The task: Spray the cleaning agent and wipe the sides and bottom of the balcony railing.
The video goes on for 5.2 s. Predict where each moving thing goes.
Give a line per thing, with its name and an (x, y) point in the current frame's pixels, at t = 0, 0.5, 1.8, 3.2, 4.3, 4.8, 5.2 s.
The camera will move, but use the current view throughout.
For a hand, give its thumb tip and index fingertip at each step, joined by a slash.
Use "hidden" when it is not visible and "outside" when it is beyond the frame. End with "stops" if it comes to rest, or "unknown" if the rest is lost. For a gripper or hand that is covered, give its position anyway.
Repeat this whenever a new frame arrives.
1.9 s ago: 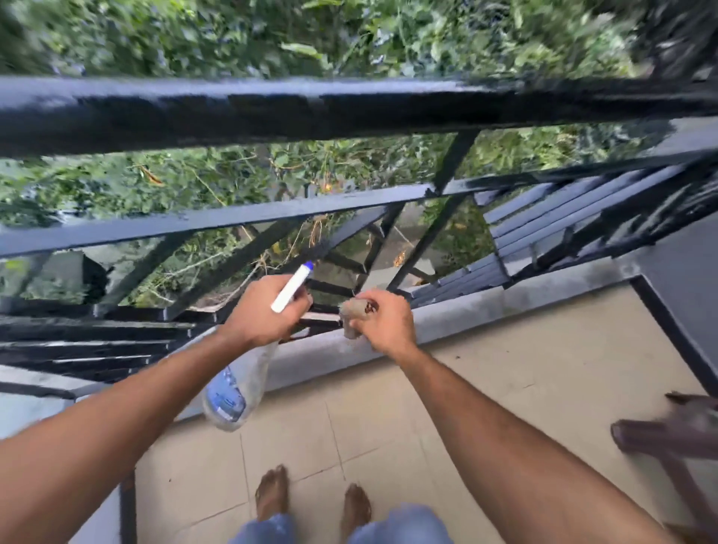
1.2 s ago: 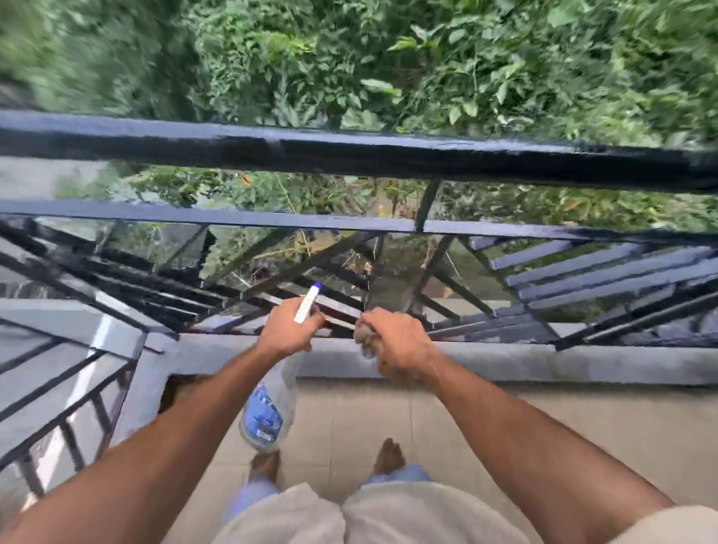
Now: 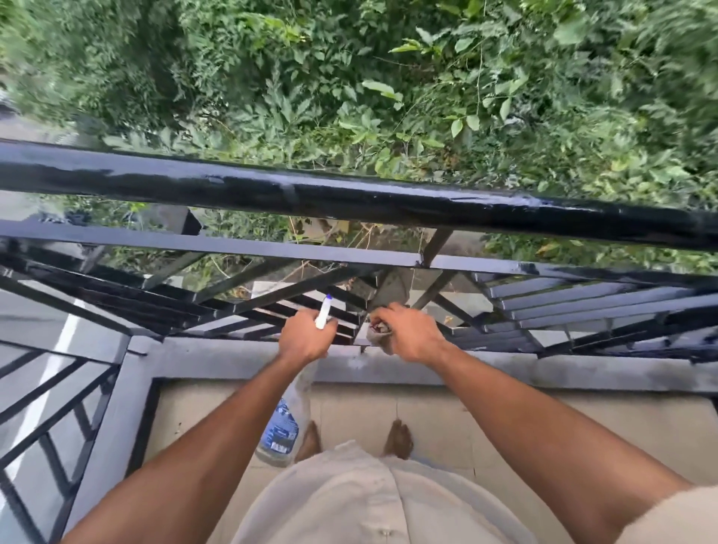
clear spray bottle with blue label: (289, 413) (311, 411) (297, 407) (263, 399) (291, 398) (314, 408) (303, 403)
brown cleaning cloth: (378, 332) (392, 339) (345, 304) (328, 308) (370, 322) (388, 328) (373, 303)
left hand: (333, 319)/(327, 336) (355, 326)/(345, 336) (321, 310)/(320, 321) (301, 318)/(297, 320) (345, 317)/(341, 319) (368, 320)/(363, 327) (350, 320)/(346, 326)
right hand: (386, 342)/(373, 318) (404, 349)/(387, 327) (346, 305)/(354, 288) (328, 311)/(343, 290) (366, 315)/(379, 299) (386, 314)/(401, 294) (371, 303)/(384, 285)

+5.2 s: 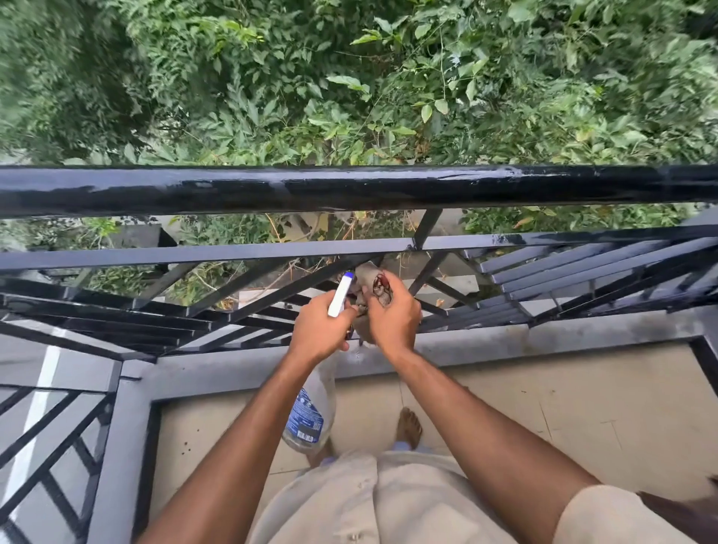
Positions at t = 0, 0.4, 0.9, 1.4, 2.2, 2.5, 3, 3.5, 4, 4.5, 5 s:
clear spray bottle with blue label: (315, 398) (304, 390) (304, 386) (277, 401) (155, 521) (43, 510) outside outside (38, 451) (80, 455) (119, 450)
brown cleaning cloth: (370, 292) (358, 287) (357, 293) (356, 298) (249, 360) (154, 359) (61, 355) (91, 365) (125, 380) (166, 395) (196, 399)
left hand: (350, 311)/(347, 317) (332, 306)/(332, 311) (336, 303)/(335, 308) (307, 309)/(309, 312) (141, 407)/(138, 412) (25, 405)/(25, 408) outside (39, 347)/(42, 355) (85, 354)/(87, 358) (141, 364)/(138, 368) (174, 365)/(172, 368)
right hand: (368, 292)/(378, 273) (361, 273)/(376, 274) (362, 273)/(372, 291) (362, 277)/(375, 291) (239, 355)/(249, 329) (141, 359)/(149, 331) (51, 356)/(60, 326) (81, 367)/(95, 338) (118, 379)/(129, 351) (156, 393)/(172, 366) (191, 395)/(204, 368)

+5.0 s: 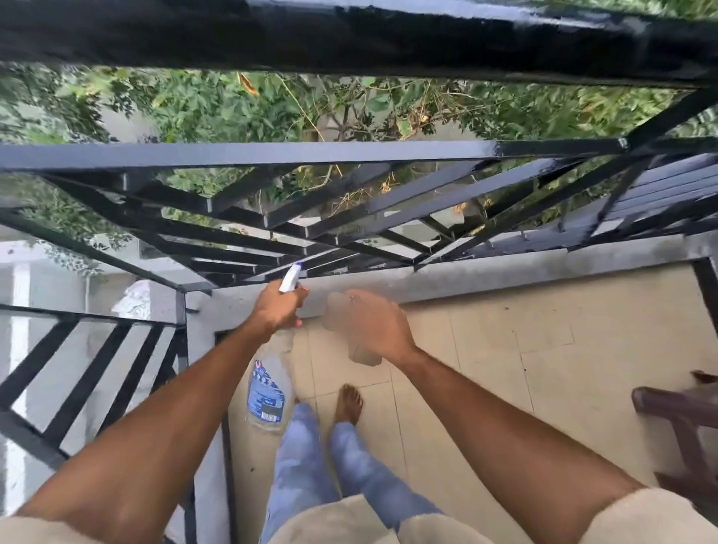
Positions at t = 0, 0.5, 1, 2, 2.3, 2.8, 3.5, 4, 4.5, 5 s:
clear spray bottle with blue label: (270, 376) (281, 387) (179, 410) (134, 368) (136, 373) (154, 363) (220, 346) (241, 364) (218, 365) (209, 362)
brown cleaning cloth: (348, 322) (356, 326) (274, 298) (233, 256) (178, 247) (210, 255) (284, 261) (313, 268) stops
left hand: (304, 290)/(302, 293) (313, 293)/(308, 299) (182, 285)/(173, 308) (138, 264)/(135, 270) (136, 275)/(133, 278) (171, 260)/(173, 263) (236, 265)/(235, 273) (250, 287)/(249, 294) (234, 287)/(232, 295) (230, 285)/(226, 297)
right hand: (344, 319)/(347, 291) (354, 323)/(353, 296) (277, 298)/(279, 271) (225, 228)/(233, 238) (171, 220)/(187, 229) (200, 237)/(220, 232) (287, 246)/(299, 246) (314, 251)/(328, 248) (314, 249)/(328, 251) (315, 246)/(328, 255)

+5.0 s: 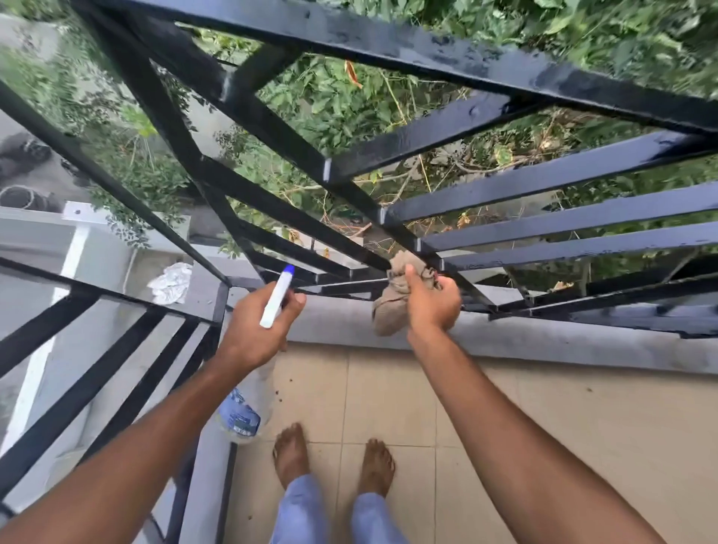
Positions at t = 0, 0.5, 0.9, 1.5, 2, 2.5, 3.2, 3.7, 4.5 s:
clear spray bottle with blue label: (249, 395) (229, 394) (223, 395) (195, 386) (217, 402) (247, 402) (287, 403) (313, 401) (278, 392)
brown cleaning cloth: (399, 287) (396, 288) (386, 301) (304, 299) (324, 318) (343, 323) (372, 330) (394, 334) (375, 294)
left hand: (300, 294)/(291, 307) (282, 288)/(273, 302) (266, 282)/(260, 296) (231, 256)/(223, 287) (255, 286)/(257, 297) (285, 292)/(281, 305) (336, 308)/(329, 320) (364, 317)/(358, 326) (344, 320)/(333, 308)
right hand: (411, 265)/(424, 281) (409, 265)/(417, 283) (390, 286)/(404, 299) (297, 288)/(321, 277) (316, 309)/(335, 300) (334, 311)/(352, 304) (363, 319)/(380, 313) (387, 323)/(403, 318) (371, 305)/(386, 294)

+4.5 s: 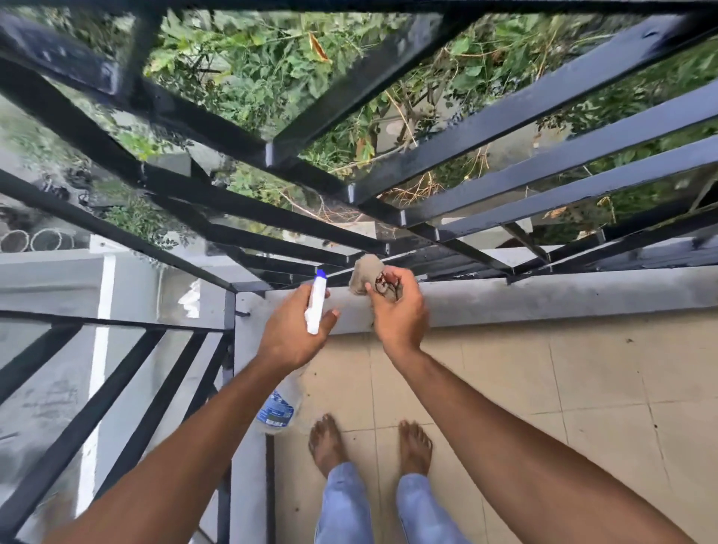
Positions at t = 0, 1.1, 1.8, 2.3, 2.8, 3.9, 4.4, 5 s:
clear spray bottle with blue label: (283, 393) (230, 382) (178, 423) (163, 456) (177, 458) (231, 413) (240, 393) (267, 402)
brown cleaning cloth: (371, 277) (285, 272) (244, 258) (186, 264) (219, 267) (320, 318) (327, 322) (350, 326)
left hand: (338, 309)/(327, 299) (251, 288)/(248, 296) (188, 301)/(191, 304) (154, 337)/(153, 346) (175, 344)/(174, 348) (255, 313)/(252, 324) (249, 297)/(246, 311) (292, 303)/(289, 312)
right hand: (369, 289)/(382, 275) (281, 260)/(292, 253) (233, 237)/(250, 232) (184, 231)/(196, 235) (209, 248)/(228, 239) (314, 326)/(321, 301) (329, 334)/(329, 312) (350, 338)/(351, 317)

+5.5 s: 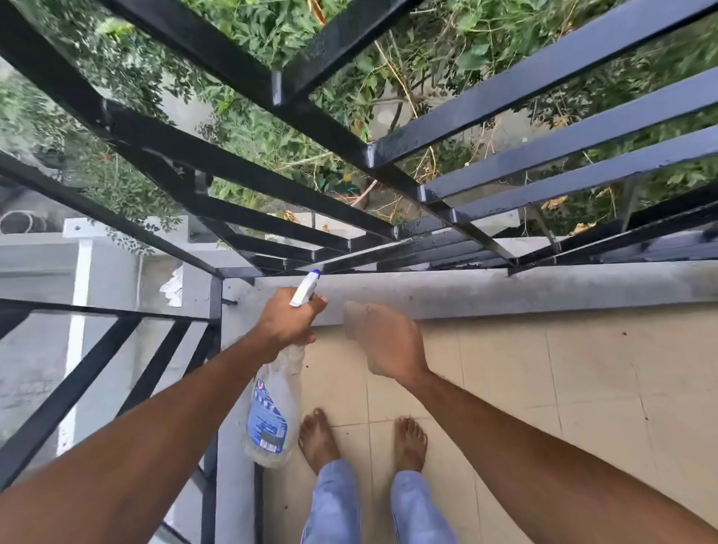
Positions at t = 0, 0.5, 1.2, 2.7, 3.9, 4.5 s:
clear spray bottle with blue label: (275, 398) (264, 392) (249, 378) (239, 412) (249, 409) (272, 394)
brown cleaning cloth: (360, 323) (326, 290) (302, 262) (256, 266) (313, 287) (319, 294)
left hand: (324, 296)/(317, 310) (300, 293)/(293, 305) (259, 290)/(256, 301) (245, 324)/(241, 326) (267, 327)/(265, 325) (283, 316)/(281, 325)
right hand: (361, 335)/(364, 312) (341, 310)/(330, 278) (316, 277)/(304, 251) (260, 278)/(262, 245) (319, 272)/(326, 274) (313, 292)/(314, 278)

